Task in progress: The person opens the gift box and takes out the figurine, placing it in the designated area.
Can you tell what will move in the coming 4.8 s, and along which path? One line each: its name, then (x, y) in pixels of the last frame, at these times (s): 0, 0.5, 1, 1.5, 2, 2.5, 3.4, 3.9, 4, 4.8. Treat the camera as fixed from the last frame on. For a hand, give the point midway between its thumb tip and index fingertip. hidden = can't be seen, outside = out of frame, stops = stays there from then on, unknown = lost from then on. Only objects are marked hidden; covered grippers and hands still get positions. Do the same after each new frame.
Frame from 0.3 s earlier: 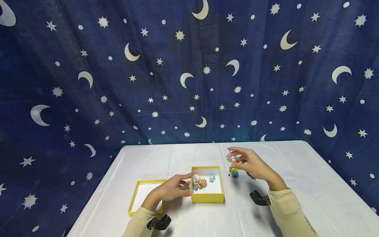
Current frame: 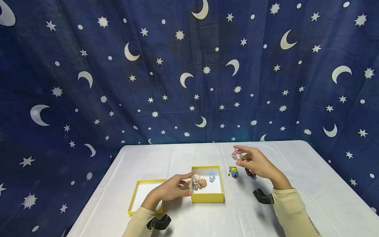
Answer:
pink and green flat figurine: (237, 156) (247, 155) (256, 156) (262, 159) (269, 163) (271, 168) stops
right hand: (236, 155) (245, 154) (255, 157) (262, 159) (271, 163) (272, 169) (273, 169) (271, 168) (271, 166) (246, 157)

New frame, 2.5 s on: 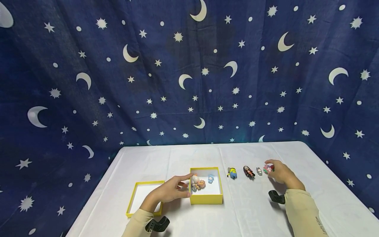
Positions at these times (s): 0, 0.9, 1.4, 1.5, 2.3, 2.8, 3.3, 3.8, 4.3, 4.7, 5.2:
right hand: (270, 170) (271, 170) (270, 168) (269, 167) (245, 158) (220, 164) (204, 177) (200, 180) stops

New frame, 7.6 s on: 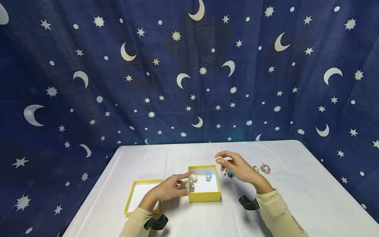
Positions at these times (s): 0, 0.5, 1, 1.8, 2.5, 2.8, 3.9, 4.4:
peach round-headed animal figurine: (220, 161) (224, 158) (226, 156) (234, 152) (235, 159) (235, 163) (234, 183) (234, 184)
right hand: (218, 161) (224, 155) (226, 157) (232, 152) (235, 161) (235, 166) (235, 188) (235, 188)

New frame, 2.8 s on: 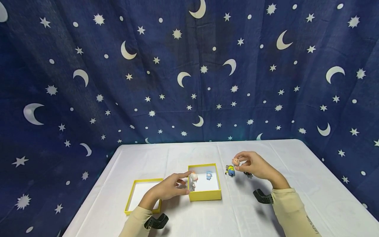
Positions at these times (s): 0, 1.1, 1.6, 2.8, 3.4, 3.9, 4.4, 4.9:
peach round-headed animal figurine: (236, 163) (235, 182) stops
right hand: (236, 166) (236, 187) (236, 188) (231, 171) (209, 172) (196, 179) (196, 186) (195, 190)

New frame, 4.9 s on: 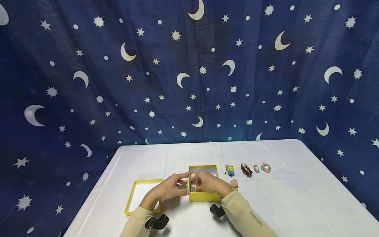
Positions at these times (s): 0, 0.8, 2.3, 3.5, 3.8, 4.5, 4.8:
small gray and white figurine: (193, 188) (194, 186) (203, 167) (205, 163) (215, 166) (238, 165) (245, 167)
right hand: (194, 190) (197, 192) (200, 168) (203, 164) (214, 167) (237, 165) (245, 168)

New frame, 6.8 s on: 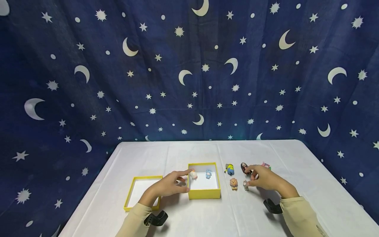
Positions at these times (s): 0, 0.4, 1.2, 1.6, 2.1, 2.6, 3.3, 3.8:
right hand: (247, 180) (239, 173) (224, 173) (213, 173) (199, 166) (196, 169) (195, 174) (193, 174)

